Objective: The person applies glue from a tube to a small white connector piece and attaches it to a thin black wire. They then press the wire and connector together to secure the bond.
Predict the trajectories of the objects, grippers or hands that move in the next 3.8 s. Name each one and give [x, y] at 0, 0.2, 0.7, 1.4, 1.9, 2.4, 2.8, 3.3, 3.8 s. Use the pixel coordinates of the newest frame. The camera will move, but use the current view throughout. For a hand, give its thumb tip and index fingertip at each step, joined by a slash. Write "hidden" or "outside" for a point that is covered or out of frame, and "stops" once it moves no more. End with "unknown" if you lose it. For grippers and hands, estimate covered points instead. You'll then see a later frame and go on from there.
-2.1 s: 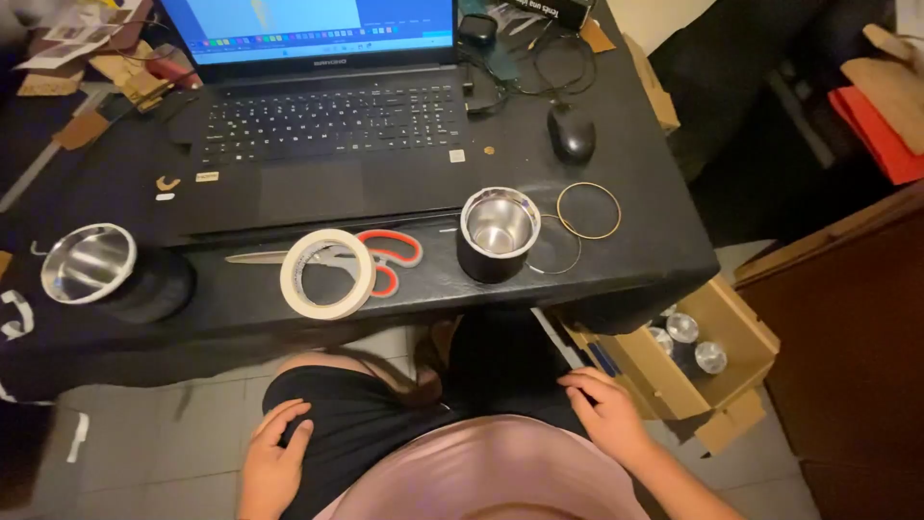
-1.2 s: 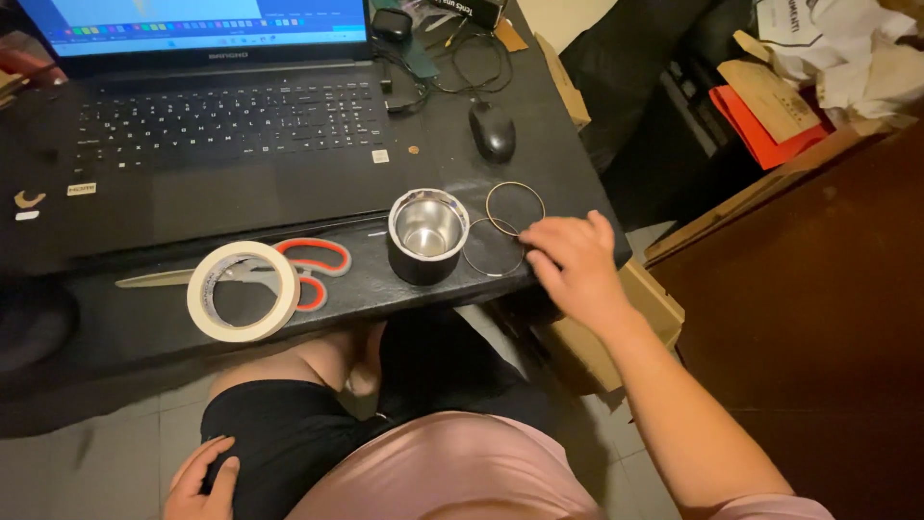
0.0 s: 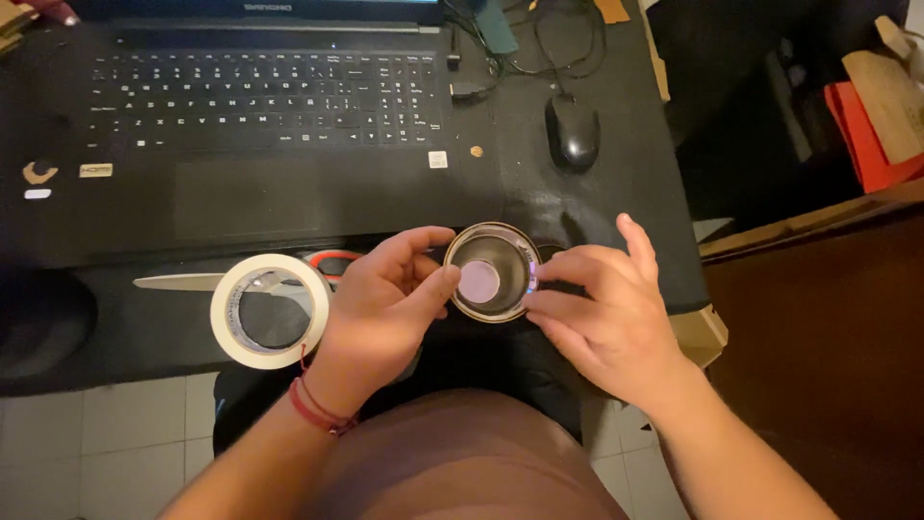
left hand: [457, 270]/[458, 241] [456, 271]/[459, 246] [457, 270]/[462, 250] [457, 240]/[457, 263] [464, 229]/[473, 241] [454, 233]/[467, 240] [451, 270]/[464, 243] [447, 269]/[461, 241] [517, 345]/[488, 218]
right hand: [537, 303]/[529, 306] [578, 266]/[566, 242] [532, 256]/[515, 250] [532, 247]/[520, 261] [514, 229]/[521, 252] [537, 253]/[522, 245] [540, 267]/[516, 247] [550, 268]/[518, 248] [529, 315]/[526, 261]

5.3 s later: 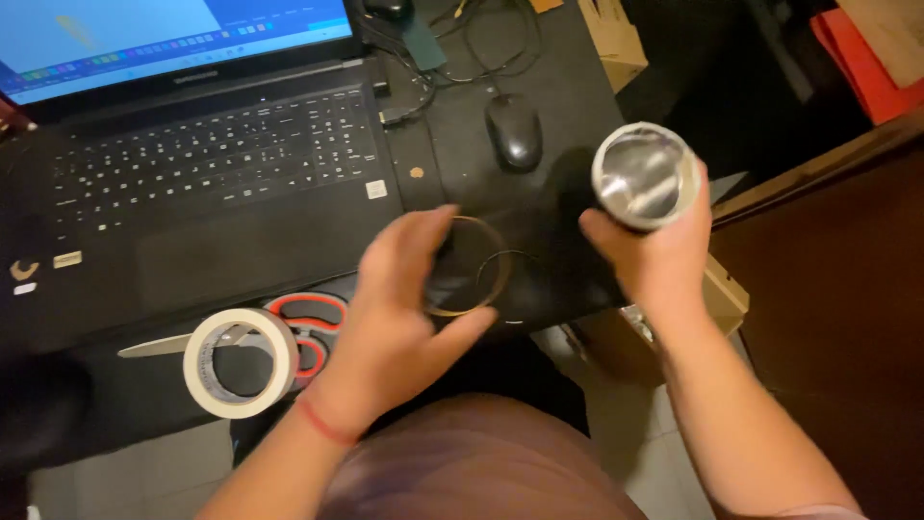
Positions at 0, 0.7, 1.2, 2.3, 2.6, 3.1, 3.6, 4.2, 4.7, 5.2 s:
black cup with steel interior: [644, 181] [628, 141] [622, 150] stops
gold ring: [462, 266] [549, 218] stops
thin black wire loop with white connector: [508, 286] [508, 286] [455, 318] [388, 511] outside outside outside outside outside outside
left hand: [483, 313]/[451, 214] [503, 342]/[497, 325] [458, 364]/[450, 372] outside outside outside outside outside outside outside
right hand: [591, 216]/[656, 151] [583, 172]/[640, 117] [514, 365]/[500, 336] [412, 511]/outside outside outside outside outside outside outside

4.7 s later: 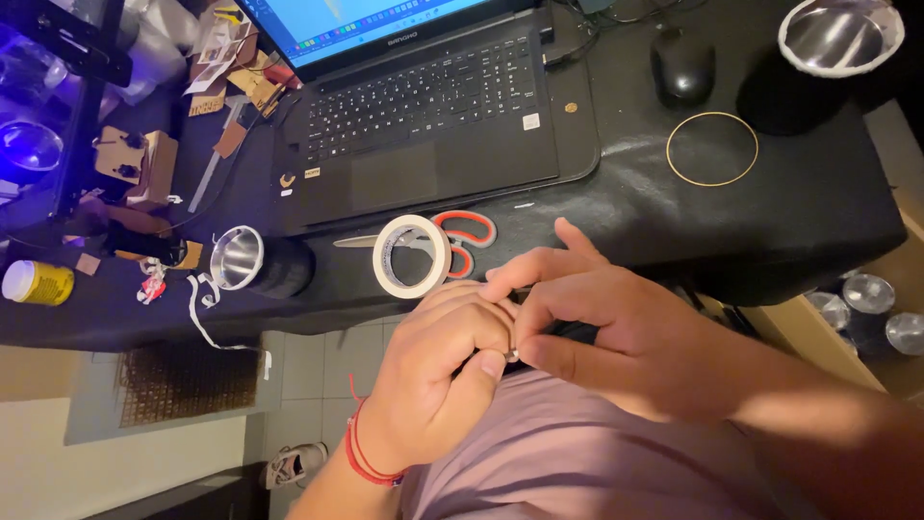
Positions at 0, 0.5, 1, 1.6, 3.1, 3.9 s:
thin black wire loop with white connector: [514, 339] [516, 339] [498, 303] [538, 366] [522, 415] [521, 415]
left hand: [493, 347]/[500, 363] [496, 341]/[494, 364] [508, 320]/[517, 318] [540, 410]/[548, 405] [515, 416]/[516, 437] [514, 416]/[508, 436]
right hand: [523, 340]/[540, 373] [526, 346]/[550, 367] [518, 328]/[504, 311] [561, 392]/[573, 413] [535, 417]/[552, 436] [532, 413]/[554, 432]

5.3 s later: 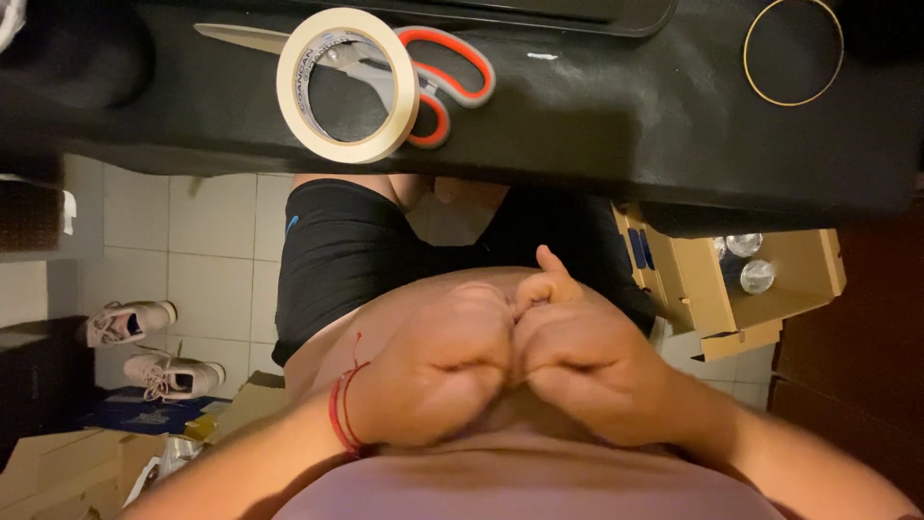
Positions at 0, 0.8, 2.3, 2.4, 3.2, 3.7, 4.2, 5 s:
thin black wire loop with white connector: hidden [519, 348] [660, 104] [657, 108] [647, 108] stops
left hand: [494, 371]/[469, 387] [498, 354]/[487, 368] [623, 123]/[633, 133] [622, 120]/[627, 131] [622, 133]/[626, 141] [623, 137]/[642, 115] [604, 116]/[613, 129] [594, 163]/[616, 148]
right hand: [526, 361]/[540, 388] [556, 356]/[558, 387] [694, 147]/[680, 153] [691, 145]/[675, 149] [650, 160]/[651, 163] outside outside outside

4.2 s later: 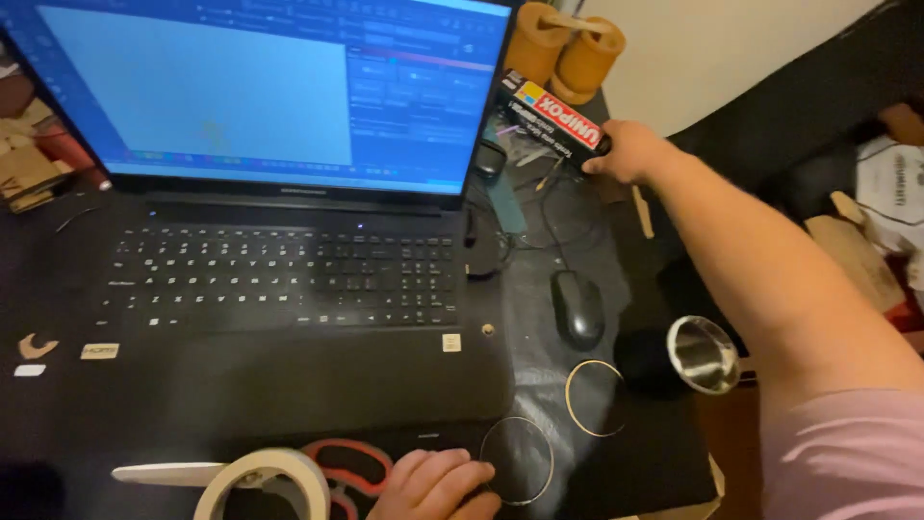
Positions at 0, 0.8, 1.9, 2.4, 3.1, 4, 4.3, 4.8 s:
Unipox glue box: [553, 120] outside outside outside [648, 201] [636, 227] stops
small black glue cap: hidden hidden hidden outside [495, 513] outside outside outside
left hand: [486, 495]/[495, 502] outside outside outside outside outside outside outside
right hand: [584, 168]/[603, 145] [854, 497]/[825, 363] outside outside [674, 226]/[657, 232] outside outside outside

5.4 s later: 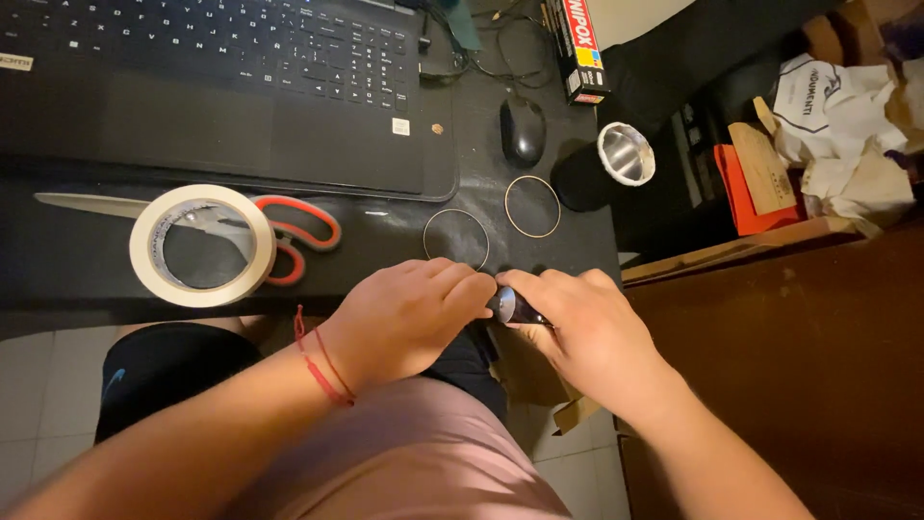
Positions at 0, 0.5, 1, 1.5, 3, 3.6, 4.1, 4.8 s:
Unipox glue tube: [520, 306] [525, 299] [536, 295] [535, 298] [536, 344] [541, 340] [552, 322] [569, 296]
small black glue cap: [491, 302] [489, 294] [487, 291] [488, 284] [483, 281] [483, 281] [446, 266] [404, 248]
left hand: [472, 300]/[482, 297] [496, 299]/[487, 263] [473, 270]/[473, 309] [479, 292]/[491, 274] [469, 290]/[481, 270] [468, 291]/[478, 269] [396, 270]/[403, 257] [393, 255]/[398, 243]
right hand: [510, 326]/[503, 283] [539, 317]/[518, 269] [524, 310]/[522, 263] [514, 321]/[517, 264] [538, 319]/[495, 304] [529, 355]/[494, 301] [552, 342]/[513, 300] [551, 322]/[540, 263]

